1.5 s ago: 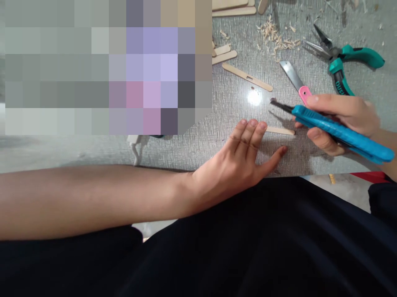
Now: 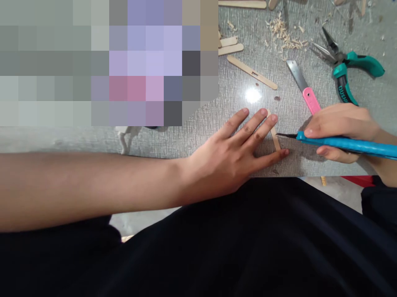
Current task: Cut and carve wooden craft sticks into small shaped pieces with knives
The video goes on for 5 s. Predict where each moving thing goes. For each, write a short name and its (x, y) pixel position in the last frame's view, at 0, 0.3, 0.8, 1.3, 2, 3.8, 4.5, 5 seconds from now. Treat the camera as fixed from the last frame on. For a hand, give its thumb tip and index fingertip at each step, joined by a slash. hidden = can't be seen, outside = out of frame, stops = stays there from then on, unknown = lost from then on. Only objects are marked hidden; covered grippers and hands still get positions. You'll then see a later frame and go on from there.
blue utility knife: (344, 144) (346, 149) (343, 149) (334, 152) (331, 150) hidden (333, 132) (333, 131)
wooden craft stick: (275, 137) (276, 137) (276, 139) (267, 140) stops
left hand: (250, 169)/(288, 149) (250, 168)/(289, 150) (250, 180)/(289, 151) (235, 190)/(281, 155) (234, 192)/(282, 155) (235, 187)/(281, 150) (236, 184)/(282, 151) (240, 185)/(281, 151)
right hand: (313, 153)/(303, 139) (313, 152)/(303, 145) (312, 153)/(303, 147) (306, 153)/(292, 148) (310, 149)/(293, 148) unknown

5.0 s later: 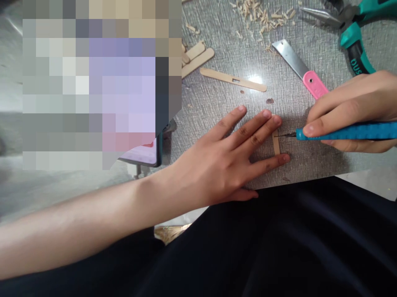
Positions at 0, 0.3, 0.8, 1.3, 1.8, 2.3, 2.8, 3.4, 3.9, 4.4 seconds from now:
blue utility knife: (350, 133) (350, 133) (361, 139) (362, 155) (358, 151) (353, 158) (350, 162) (350, 168) (346, 166) (346, 166)
wooden craft stick: (276, 140) (275, 140) (275, 140) (272, 138) (269, 130) (271, 131) (271, 131) (267, 136) stops
left hand: (255, 190)/(289, 155) (254, 191)/(289, 154) (253, 191)/(290, 155) (260, 188)/(295, 149) (265, 184)/(288, 142) (268, 185)/(292, 148) (267, 185)/(292, 148) (271, 182)/(290, 145) stops
right hand: (331, 144)/(303, 141) (331, 142)/(303, 139) (340, 143)/(319, 138) (326, 149)/(315, 147) (316, 143)/(302, 134) (307, 147)/(293, 141) (304, 152)/(295, 143) (304, 160)/(295, 154) (303, 159)/(292, 157) (304, 160)/(291, 156)

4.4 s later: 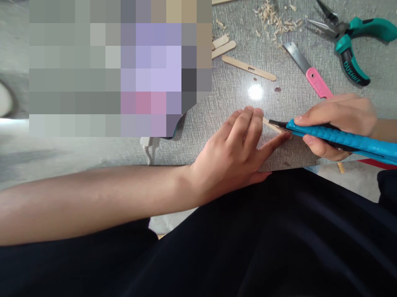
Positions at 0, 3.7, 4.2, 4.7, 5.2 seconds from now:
blue utility knife: (339, 139) hidden (347, 112) (340, 102) (385, 47)
wooden craft stick: (270, 125) (272, 127) (270, 127) (272, 136) (279, 104)
left hand: (270, 170)/(292, 128) (271, 160)/(292, 125) (271, 168)/(289, 131) (255, 137)/(261, 138) (288, 115)/(271, 114)

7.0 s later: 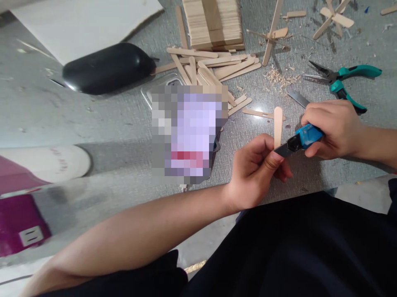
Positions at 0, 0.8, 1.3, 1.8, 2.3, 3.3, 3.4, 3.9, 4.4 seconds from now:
blue utility knife: (308, 136) (313, 142) (312, 150) (316, 144) (314, 146) (314, 137) stops
wooden craft stick: (278, 139) (285, 149) (288, 156) (288, 154) (288, 157) (281, 146) (282, 146) (280, 145) (277, 145)
left hand: (291, 151)/(280, 161) (306, 166)/(290, 182) (319, 174)/(288, 188) (314, 174)/(289, 187) (316, 172)/(287, 189) (299, 157)/(288, 175) (300, 158)/(288, 176) (297, 156)/(289, 176) (299, 159)/(289, 174)
right hand: (304, 160)/(301, 131) (309, 162)/(317, 140) (306, 171)/(319, 144) (310, 165)/(322, 141) (307, 167)/(324, 141) (306, 155)/(320, 136) (306, 155)/(320, 135) (306, 154)/(319, 135) (306, 152)/(319, 135)

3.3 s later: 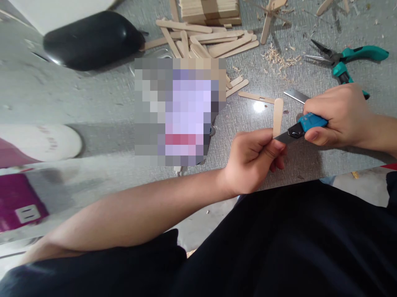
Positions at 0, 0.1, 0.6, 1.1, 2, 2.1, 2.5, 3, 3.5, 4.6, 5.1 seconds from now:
wooden craft stick: (277, 130) (277, 130) (275, 128) (272, 128) (271, 126) (271, 126) (271, 126) (271, 126) (273, 131) (273, 124) (272, 116)
pink-handled knife: (299, 97) (299, 97) (299, 97) (299, 97) (299, 97) (299, 97) (299, 97) (299, 97) (299, 97) (299, 97) (311, 81)
left hand: (294, 140)/(283, 161) (295, 140)/(283, 162) (292, 138)/(284, 162) (294, 141)/(284, 160) (289, 135)/(284, 160) (291, 137)/(285, 160) (292, 137)/(284, 160) (290, 139)/(285, 162) (293, 144)/(284, 164) (289, 141)/(280, 163) (289, 127)/(279, 149)
right hand: (302, 140)/(318, 124) (302, 139)/(319, 123) (302, 138)/(318, 123) (302, 136)/(318, 123) (302, 135)/(318, 123) (301, 134)/(318, 123) (302, 133)/(321, 123) (300, 134)/(322, 123) (303, 137)/(319, 124) (293, 133)/(311, 131) (299, 131)/(315, 128)

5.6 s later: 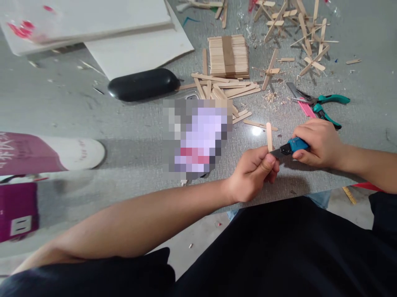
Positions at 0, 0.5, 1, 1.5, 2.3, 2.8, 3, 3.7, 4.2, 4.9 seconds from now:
blue utility knife: (299, 145) (301, 145) (302, 148) (302, 152) (300, 149) (306, 142) (305, 143) (308, 140) (306, 139) (304, 143)
wooden craft stick: (270, 144) (269, 148) (275, 150) (278, 157) (274, 150) (281, 143) (280, 146) (289, 138) (283, 136) (278, 143)
left hand: (281, 154)/(274, 173) (282, 159)/(277, 177) (287, 164)/(278, 183) (293, 174)/(276, 187) (286, 161)/(276, 180) (287, 173)/(284, 143) (286, 182)/(284, 127) (279, 156)/(276, 117) (279, 157)/(285, 131) (290, 158)/(278, 161)
right hand: (289, 159)/(298, 146) (292, 156)/(303, 147) (291, 158)/(306, 149) (295, 163)/(300, 151) (289, 158)/(307, 151) (298, 151)/(309, 146) (298, 154)/(308, 146) (304, 152)/(307, 146) (296, 149)/(306, 145) (293, 152)/(307, 146)

